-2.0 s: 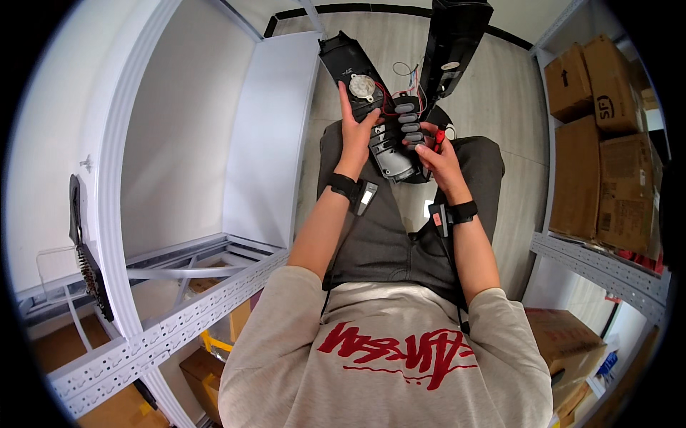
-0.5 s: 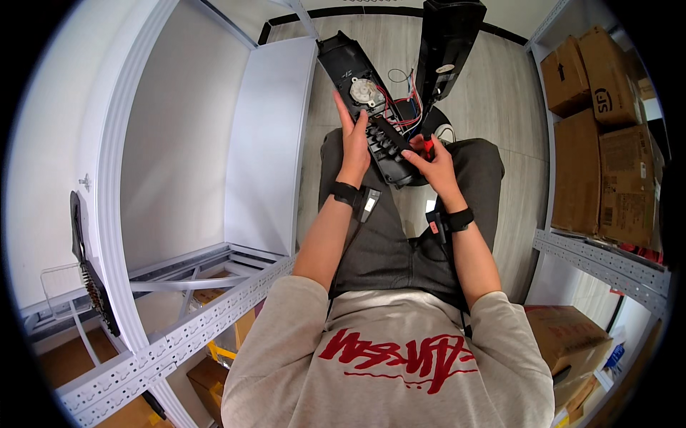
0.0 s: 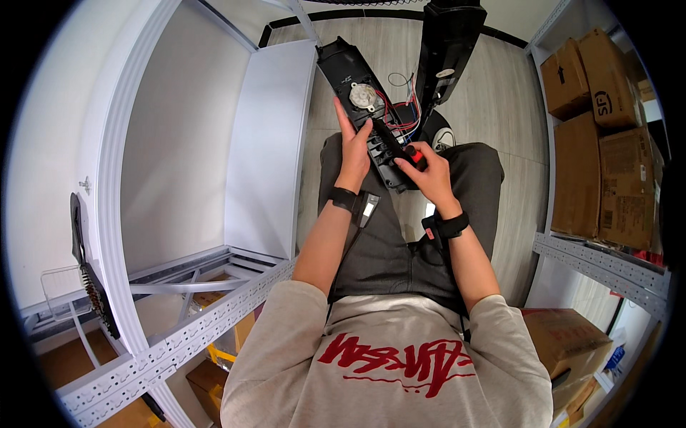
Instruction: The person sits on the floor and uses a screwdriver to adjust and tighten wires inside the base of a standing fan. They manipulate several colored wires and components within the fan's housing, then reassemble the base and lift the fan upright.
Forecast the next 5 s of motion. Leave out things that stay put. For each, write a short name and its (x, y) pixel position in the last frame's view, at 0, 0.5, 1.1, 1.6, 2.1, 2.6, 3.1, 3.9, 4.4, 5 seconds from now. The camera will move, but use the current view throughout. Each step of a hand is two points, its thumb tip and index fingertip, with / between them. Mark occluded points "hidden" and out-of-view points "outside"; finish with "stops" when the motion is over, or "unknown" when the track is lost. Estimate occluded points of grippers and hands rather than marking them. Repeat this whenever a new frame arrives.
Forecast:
red and black screwdriver: (417, 157) (421, 160) (410, 161) (436, 148) (442, 142) (428, 148) (428, 147) (430, 148) (420, 149) (431, 146)
left hand: (372, 121)/(336, 95) (369, 120)/(336, 96) (381, 125)/(341, 97) (381, 127)/(362, 104) (382, 128)/(367, 108) (380, 128)/(368, 108) (382, 129)/(367, 109) (381, 128)/(366, 107) (382, 131)/(366, 108) (385, 132)/(368, 108)
right hand: (397, 161)/(408, 148) (398, 159)/(409, 146) (396, 164)/(402, 151) (418, 140)/(418, 139) (418, 140)/(419, 138) (408, 151)/(412, 146) (408, 150)/(414, 148) (410, 149)/(415, 144) (397, 162)/(410, 146) (411, 148)/(420, 143)

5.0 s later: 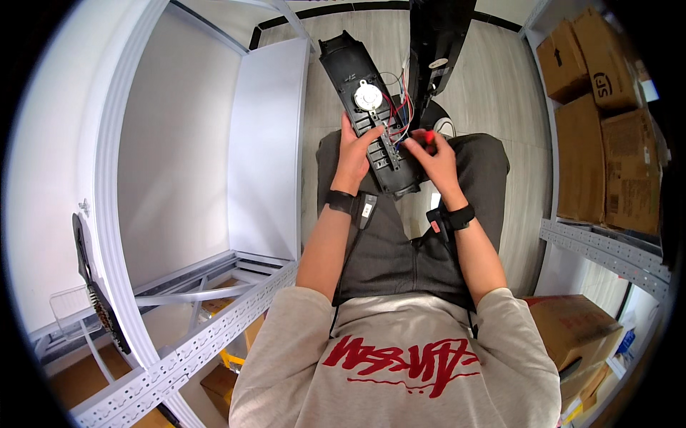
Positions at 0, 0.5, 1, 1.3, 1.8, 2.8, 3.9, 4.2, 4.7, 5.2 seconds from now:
red and black screwdriver: (430, 139) (376, 110) (381, 97) (377, 101) (377, 105) (455, 96) (400, 89) (386, 83) (384, 79) (390, 81)
right hand: (409, 143)/(418, 137) (380, 117)/(373, 93) (373, 107)/(375, 77) (370, 107)/(375, 79) (375, 110)/(380, 81) (427, 83)/(433, 82) (390, 88)/(388, 78) (376, 86)/(373, 75) (375, 80)/(373, 72) (381, 81)/(378, 73)

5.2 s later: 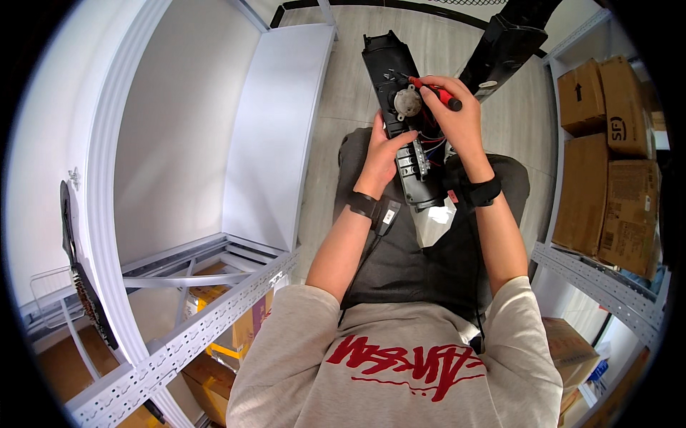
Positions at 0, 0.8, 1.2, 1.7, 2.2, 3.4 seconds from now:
red and black screwdriver: (435, 92) (433, 91) (431, 91) (466, 118) (464, 145) (461, 149)
left hand: (415, 135)/(395, 104) (416, 134)/(398, 105) (416, 135)/(399, 106) (414, 132)/(372, 90) (415, 133)/(408, 111) (403, 120)/(410, 123)

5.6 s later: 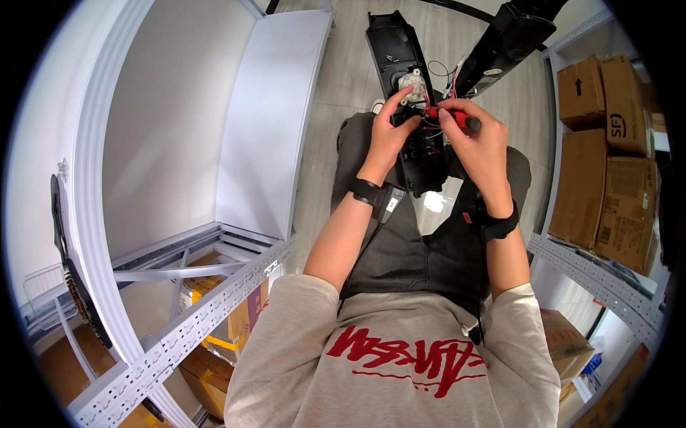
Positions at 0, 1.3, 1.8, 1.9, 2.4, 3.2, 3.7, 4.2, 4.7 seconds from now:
red and black screwdriver: (450, 118) (449, 100) (447, 100) (446, 100) (447, 100) (445, 100) (447, 101) (447, 100) (447, 106)
right hand: (445, 113)/(445, 105) (451, 95)/(452, 77) (454, 95)/(455, 74) (447, 98)/(455, 76) (446, 100)/(460, 91) (458, 94)/(471, 90) (456, 94)/(477, 97) (455, 97)/(471, 93) (454, 100)/(467, 94)

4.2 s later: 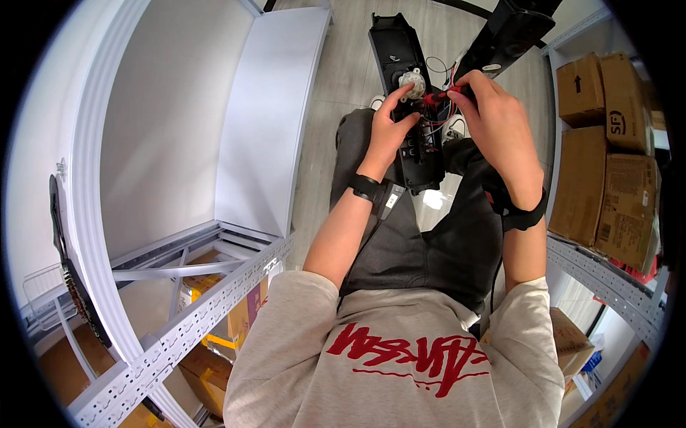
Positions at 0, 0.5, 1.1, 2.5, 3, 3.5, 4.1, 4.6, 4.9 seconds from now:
right hand: (453, 92)/(470, 89) (453, 95)/(465, 89) (454, 97)/(468, 90) (453, 94)/(464, 85) (455, 99)/(463, 88) (448, 106)/(455, 97) (448, 100)/(461, 96) (449, 101)/(468, 101) (448, 99)/(468, 100)

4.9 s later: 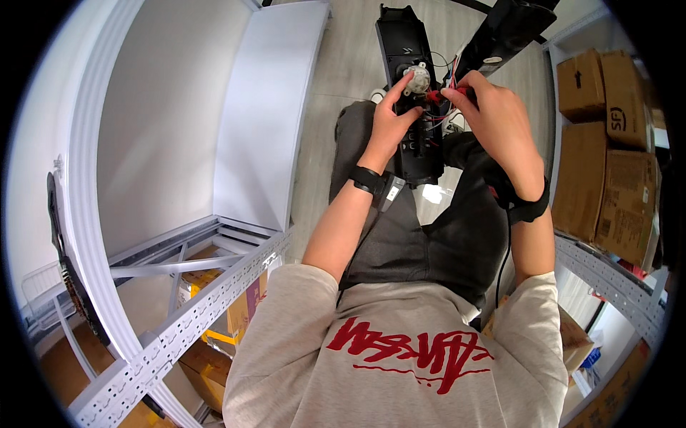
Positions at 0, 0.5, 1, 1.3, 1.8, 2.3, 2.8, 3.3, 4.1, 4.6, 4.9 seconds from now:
red and black screwdriver: (447, 95) (457, 71) (448, 68) (447, 66) (444, 62) (438, 61) (430, 53) (418, 52) (431, 54) (461, 99) (458, 104)
round white fan timer: (417, 79) (410, 78) (409, 78) (407, 78) stops
left hand: (423, 113)/(413, 74) (419, 106)/(403, 69) (418, 107)/(403, 70) (418, 106)/(403, 70) (415, 105)/(399, 69) (416, 105)/(401, 69) (416, 106)/(401, 70) (416, 104)/(398, 69) (416, 104)/(406, 76) (413, 103)/(406, 96) (406, 94)/(405, 92)
right hand: (449, 90)/(469, 92) (462, 70)/(473, 70) (451, 70)/(461, 66) (451, 69)/(460, 63) (448, 65)/(457, 61) (442, 63)/(451, 58) (433, 55)/(443, 51) (421, 52)/(430, 49) (436, 56)/(443, 51) (474, 104)/(475, 97) (473, 112)/(474, 103)

